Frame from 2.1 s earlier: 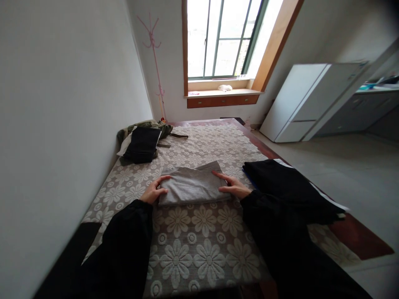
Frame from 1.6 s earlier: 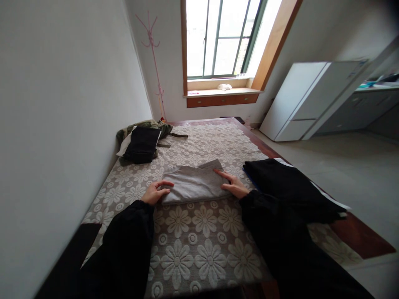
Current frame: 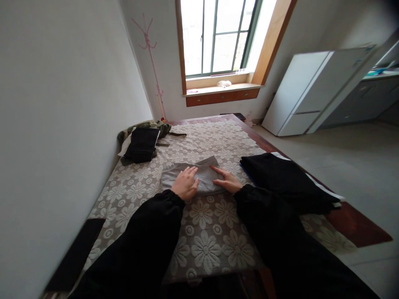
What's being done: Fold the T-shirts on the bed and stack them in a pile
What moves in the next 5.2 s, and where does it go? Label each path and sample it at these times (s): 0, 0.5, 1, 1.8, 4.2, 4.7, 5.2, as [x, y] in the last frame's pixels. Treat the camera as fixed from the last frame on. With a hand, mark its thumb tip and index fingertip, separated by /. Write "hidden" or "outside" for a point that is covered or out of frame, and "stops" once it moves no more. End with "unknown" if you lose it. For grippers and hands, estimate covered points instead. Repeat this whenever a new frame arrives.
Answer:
folded light grey T-shirt: [195, 179] [192, 178] [192, 179] [192, 178] [274, 142] [285, 171] [284, 162]
left hand: [197, 180]/[198, 169] [207, 180]/[205, 167] [188, 183]/[188, 172] [187, 180]/[189, 169] [160, 167]/[161, 167] stops
right hand: [213, 182]/[209, 166] [213, 182]/[209, 166] [215, 182]/[210, 167] [215, 181]/[210, 166] [296, 125]/[303, 114] [316, 181]/[325, 169] unknown

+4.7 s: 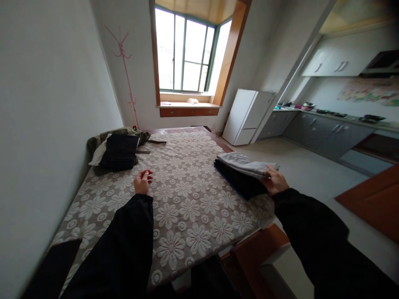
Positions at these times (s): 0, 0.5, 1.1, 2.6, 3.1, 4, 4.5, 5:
folded light grey T-shirt: [246, 164] [244, 158] [243, 151] hidden [248, 169] stops

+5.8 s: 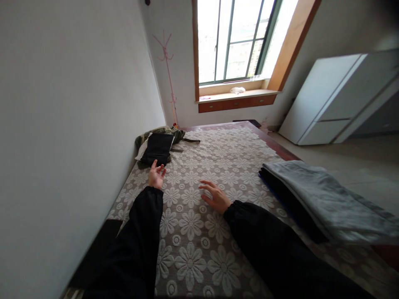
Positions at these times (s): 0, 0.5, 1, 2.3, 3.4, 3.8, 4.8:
black T-shirt with patterned panel and pocket: [157, 149] [178, 178] [188, 185] [195, 193] outside [209, 239] [204, 232]
left hand: [161, 167]/[158, 159] [192, 201]/[207, 202] [170, 190]/[176, 181] [167, 191]/[168, 182] [51, 187]/[69, 186] [156, 178]/[154, 170] unknown
right hand: [202, 196]/[198, 190] [207, 186]/[207, 177] [222, 175]/[222, 178] [220, 178]/[220, 177] unknown

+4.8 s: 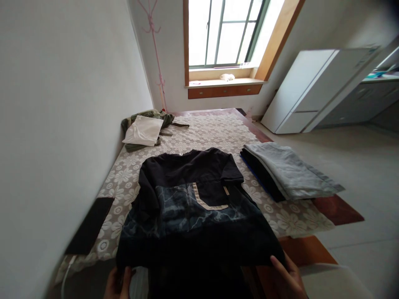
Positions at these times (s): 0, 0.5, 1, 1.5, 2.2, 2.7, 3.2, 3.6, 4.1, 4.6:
right hand: [270, 257]/[263, 244] [286, 239]/[275, 228] [269, 254]/[270, 253] [254, 183]/[249, 183] [234, 161]/[235, 163] [232, 158]/[232, 158] [227, 158]/[228, 158] [229, 156]/[229, 155] [227, 153]/[227, 152] [227, 153]/[229, 154]

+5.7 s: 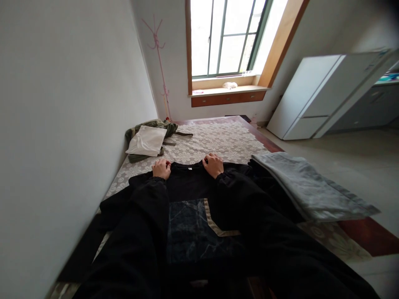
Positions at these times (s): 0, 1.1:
right hand: [202, 159]/[203, 161] [197, 169]/[199, 164]

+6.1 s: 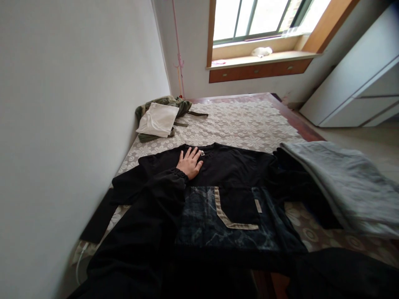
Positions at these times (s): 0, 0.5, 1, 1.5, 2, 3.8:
black T-shirt with patterned panel and pocket: [209, 203] [209, 203] [209, 203] [209, 203] [209, 203] [199, 203]
left hand: [202, 162]/[201, 152] [202, 162]/[201, 152] [202, 162]/[201, 152] [201, 162]/[201, 152] [199, 162]/[200, 150] [127, 163]/[123, 159]

